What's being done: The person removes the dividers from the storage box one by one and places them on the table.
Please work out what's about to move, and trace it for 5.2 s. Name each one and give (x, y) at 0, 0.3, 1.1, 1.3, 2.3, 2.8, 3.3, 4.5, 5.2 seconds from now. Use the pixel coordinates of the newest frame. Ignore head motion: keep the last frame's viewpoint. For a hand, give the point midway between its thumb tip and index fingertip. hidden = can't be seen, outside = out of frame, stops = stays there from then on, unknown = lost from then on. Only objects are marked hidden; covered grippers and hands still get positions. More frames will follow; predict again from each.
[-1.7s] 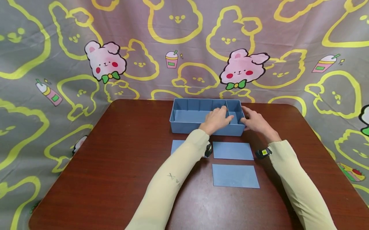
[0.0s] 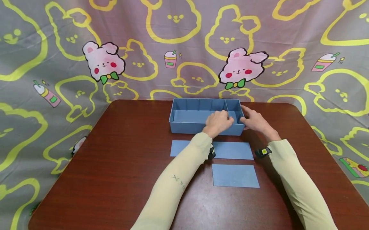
blue plastic divider: (227, 112) (227, 110) (228, 104) (228, 101) (242, 107) (243, 110) (236, 113) (220, 133) (209, 145)
left hand: (229, 121) (229, 120) (231, 115) (231, 114) (231, 109) (230, 110) (224, 110) (209, 126) (199, 137)

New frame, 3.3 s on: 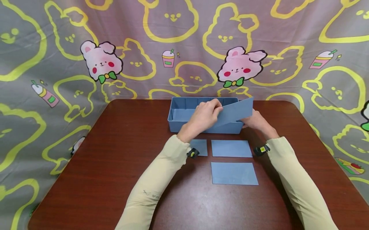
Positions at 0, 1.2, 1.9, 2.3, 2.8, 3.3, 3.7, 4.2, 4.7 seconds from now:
blue plastic divider: (234, 112) (218, 132) (207, 145) (198, 151) (191, 159) (188, 169) (188, 171) stops
left hand: (222, 109) (207, 125) (198, 137) (190, 143) (184, 151) (179, 160) (179, 163) (178, 165) (178, 166)

